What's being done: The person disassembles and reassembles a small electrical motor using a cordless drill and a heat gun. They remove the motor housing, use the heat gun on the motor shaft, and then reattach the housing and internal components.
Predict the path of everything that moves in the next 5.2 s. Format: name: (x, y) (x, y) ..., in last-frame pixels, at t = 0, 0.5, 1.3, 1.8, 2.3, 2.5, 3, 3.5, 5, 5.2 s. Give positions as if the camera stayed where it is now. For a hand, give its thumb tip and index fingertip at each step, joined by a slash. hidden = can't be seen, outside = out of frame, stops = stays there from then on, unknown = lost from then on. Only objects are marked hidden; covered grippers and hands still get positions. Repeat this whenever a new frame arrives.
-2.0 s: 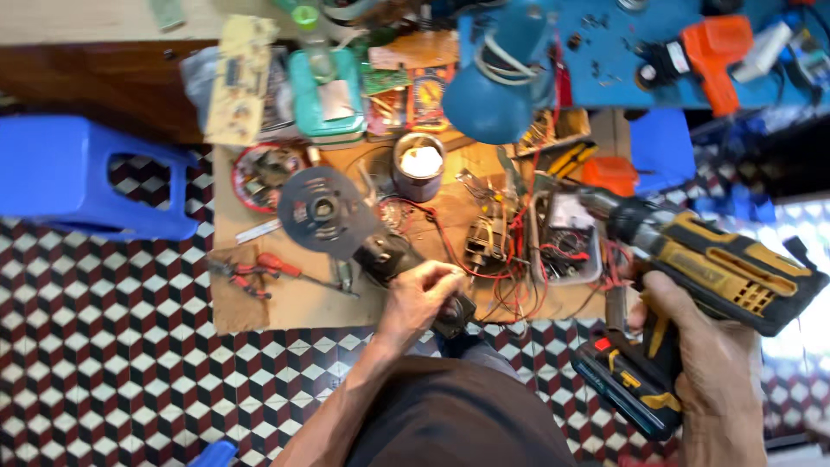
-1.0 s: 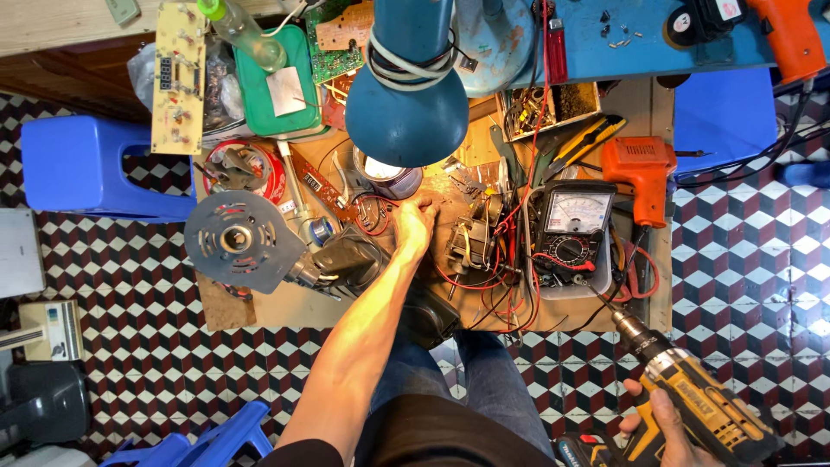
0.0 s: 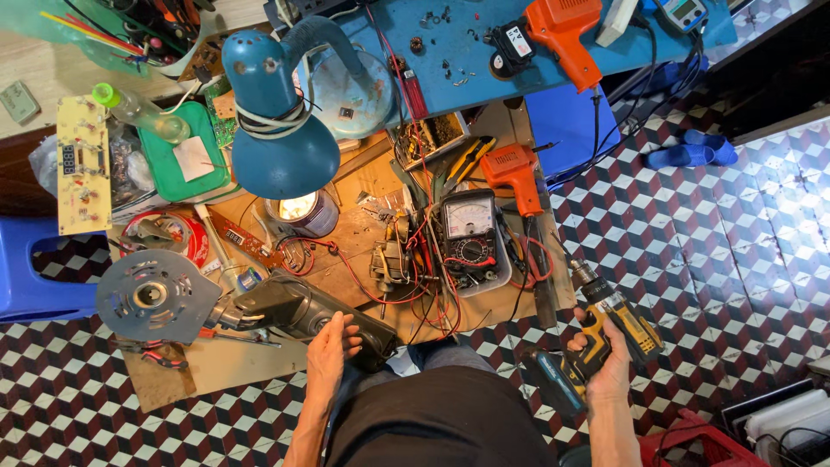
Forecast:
yellow and black cordless drill: (607, 331) (549, 266) (545, 280) (545, 280) (545, 280) (545, 280) (545, 280) (566, 262) (531, 187) (521, 187)
orange soldering heat gun: (512, 173) (512, 173) (516, 178) (522, 188) (515, 315) (481, 319) (446, 325) (437, 361) (437, 350) (410, 320)
left hand: (339, 306)/(356, 308) (349, 324)/(359, 328) (367, 362)/(368, 360) (390, 342)/(388, 333) (529, 272)/(523, 267) (501, 281)/(482, 283) (426, 260)/(424, 294) (400, 314)/(407, 337) (359, 340)/(397, 319) (324, 311)/(374, 287)
right hand: (608, 308)/(594, 297) (543, 244)/(533, 244) (517, 193)/(547, 186) (512, 214)/(527, 215) (492, 336)/(520, 323) (471, 345)/(497, 326) (551, 312)/(544, 311) (538, 280)/(542, 280) (514, 202)/(509, 207) (499, 213)/(508, 212)

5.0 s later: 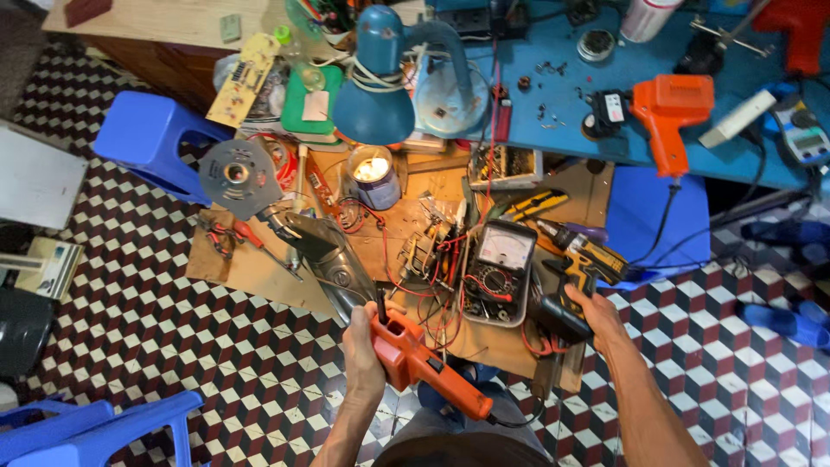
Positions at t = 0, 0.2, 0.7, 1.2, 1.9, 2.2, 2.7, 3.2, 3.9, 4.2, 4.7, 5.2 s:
orange soldering heat gun: (415, 359) (406, 321) (394, 269) (415, 236) (418, 232) (424, 233) (425, 236) (422, 239) (472, 263) (482, 274) (540, 304) (639, 316)
left hand: (354, 310)/(396, 315) (341, 273)/(391, 279) (363, 231)/(399, 230) (393, 219)/(427, 222) (405, 223)/(428, 225) (412, 223)/(431, 224) (418, 222)/(439, 229) (421, 224)/(433, 225) (462, 271)/(468, 232) (472, 292)/(474, 248) (563, 298)/(551, 302) (649, 281)/(642, 290)
right hand: (555, 271)/(551, 276) (539, 277)/(550, 283) (437, 290)/(415, 319) (392, 270)/(397, 272) (403, 271)/(408, 273) (403, 267)/(411, 272) (403, 268)/(415, 276) (428, 261)/(443, 260) (524, 210)/(484, 238) (497, 240)/(536, 227) (595, 254)/(562, 280) (694, 322)/(674, 309)

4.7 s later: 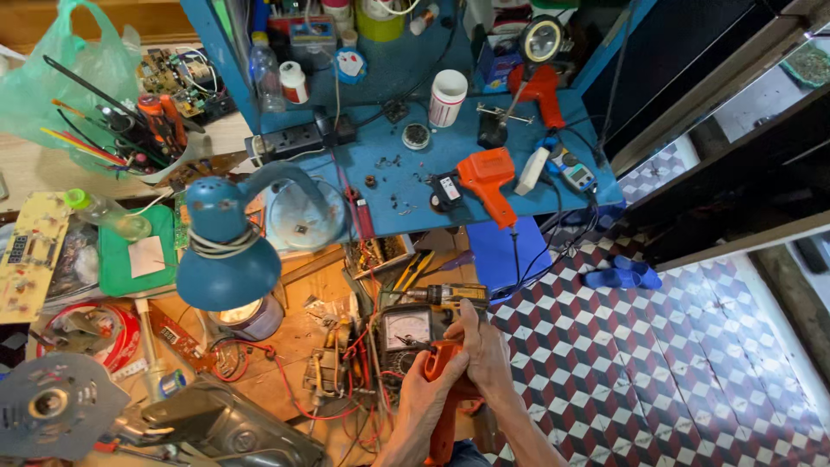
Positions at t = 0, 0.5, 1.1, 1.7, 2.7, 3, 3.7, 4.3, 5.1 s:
orange soldering heat gun: (445, 370) (525, 346) (545, 264) (550, 221) (518, 169) (517, 152) (524, 143) stops
blue digital clamp meter: (571, 169) (571, 169) (571, 169) (571, 169) (546, 158) (555, 152) (537, 157) (537, 159) (544, 136)
white power strip: (532, 170) (532, 170) (532, 170) (512, 148) (525, 118) stops
left hand: (460, 358)/(452, 360) (514, 317)/(512, 322) (543, 255)/(527, 250) (545, 212)/(523, 213) (523, 175)/(491, 166) (523, 160)/(494, 148) (529, 183)/(507, 161) (559, 195)/(537, 180) (558, 141)/(526, 148)
right hand: (470, 309)/(453, 337) (554, 333)/(538, 325) (569, 239)/(550, 246) (503, 159)/(506, 150) (539, 187)/(554, 155) (541, 182)/(558, 150) (549, 152)/(540, 162) (544, 162)/(544, 161) (547, 126)/(524, 142)

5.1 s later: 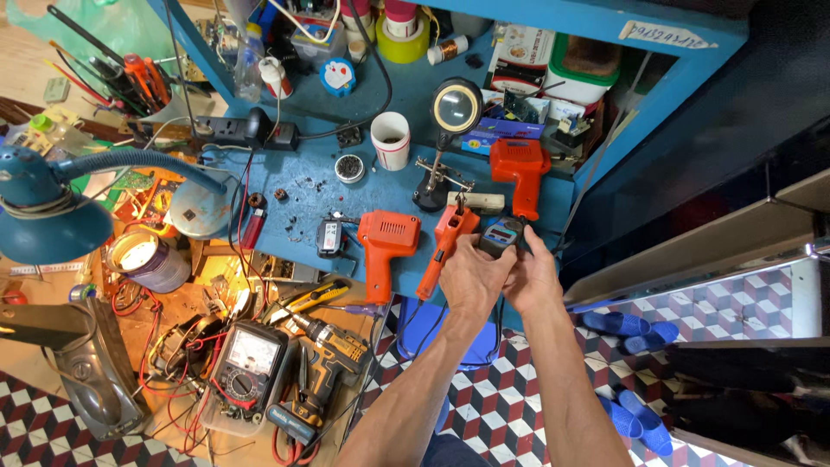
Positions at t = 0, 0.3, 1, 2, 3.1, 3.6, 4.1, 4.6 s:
orange soldering heat gun: (451, 236) (451, 236) (449, 234) (452, 225) (463, 230) (490, 299) (500, 293) (480, 243)
blue digital clamp meter: (501, 236) (503, 242) (515, 266) (557, 161) (540, 195) stops
left hand: (513, 249)/(480, 239) (517, 258)/(481, 249) (449, 288)/(434, 261) (451, 302)/(448, 271) (340, 407)/(351, 419) (362, 413)/(367, 407) (375, 414)/(377, 410) (358, 429)/(358, 420)
right hand: (527, 223)/(499, 230) (520, 205)/(500, 215) (524, 239)/(508, 243) (535, 174)/(570, 150) (448, 261)/(462, 250) (494, 326)/(488, 318) (501, 317)/(495, 312) (484, 270)/(503, 261)

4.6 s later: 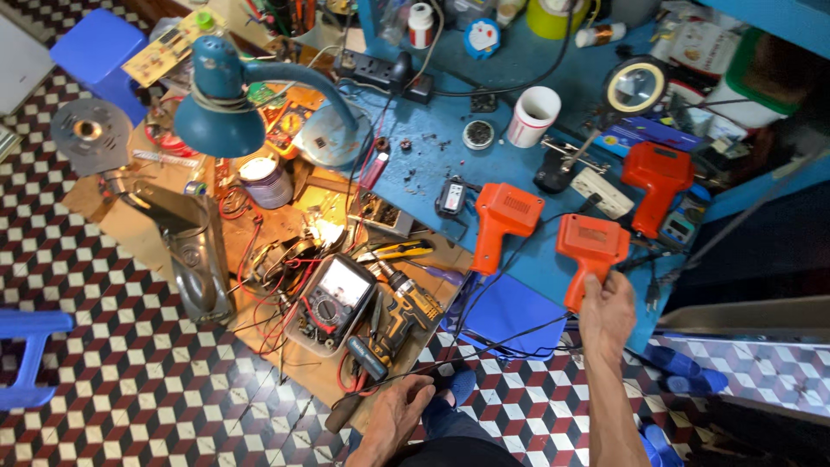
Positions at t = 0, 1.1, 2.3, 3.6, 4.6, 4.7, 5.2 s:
round gray slotted motor cover: (91, 135) (91, 135) (113, 146) (87, 144) (180, 237) (189, 242) (185, 257)
left hand: (430, 389)/(427, 381) (132, 350)/(172, 378) (123, 162)/(151, 168) (104, 160)/(113, 149) (132, 184)/(126, 150) (131, 183)/(125, 152) (123, 184)/(117, 153)
right hand: (590, 276)/(608, 272) (299, 372)/(311, 337) (244, 313)/(267, 304) (125, 202)/(160, 151) (206, 271)/(209, 258) (206, 273)/(215, 264) (205, 293)/(206, 281)

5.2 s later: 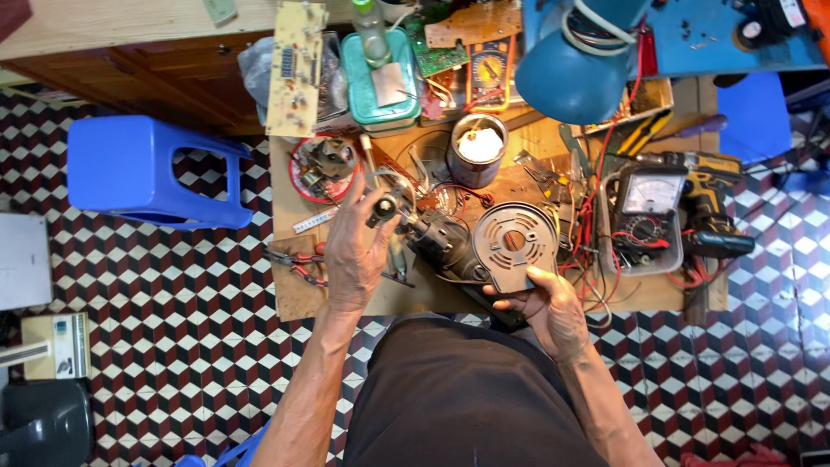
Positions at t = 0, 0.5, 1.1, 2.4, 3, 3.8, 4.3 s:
yellow and black cordless drill: (707, 188) (707, 188) (707, 188) (707, 188) (691, 182) (749, 191) (668, 220)
round gray slotted motor cover: (515, 244) (523, 248) (588, 241) hidden hidden hidden hidden
dark fan stand with motor mount: (445, 246) (459, 257) (459, 257) (459, 257) (459, 257) (450, 248) (449, 252)
left hand: (397, 219)/(380, 188) (433, 264)/(423, 243) (567, 239)/(560, 257) (433, 281)/(446, 287) (429, 281)/(414, 275) (428, 226)/(386, 225) (426, 231)/(394, 218)
right hand: (536, 267)/(508, 262) (543, 270)/(515, 264) (622, 291)/(604, 284) (805, 107)/(762, 124) (660, 194)/(688, 190) (720, 187)/(714, 180) (660, 232)/(638, 224)

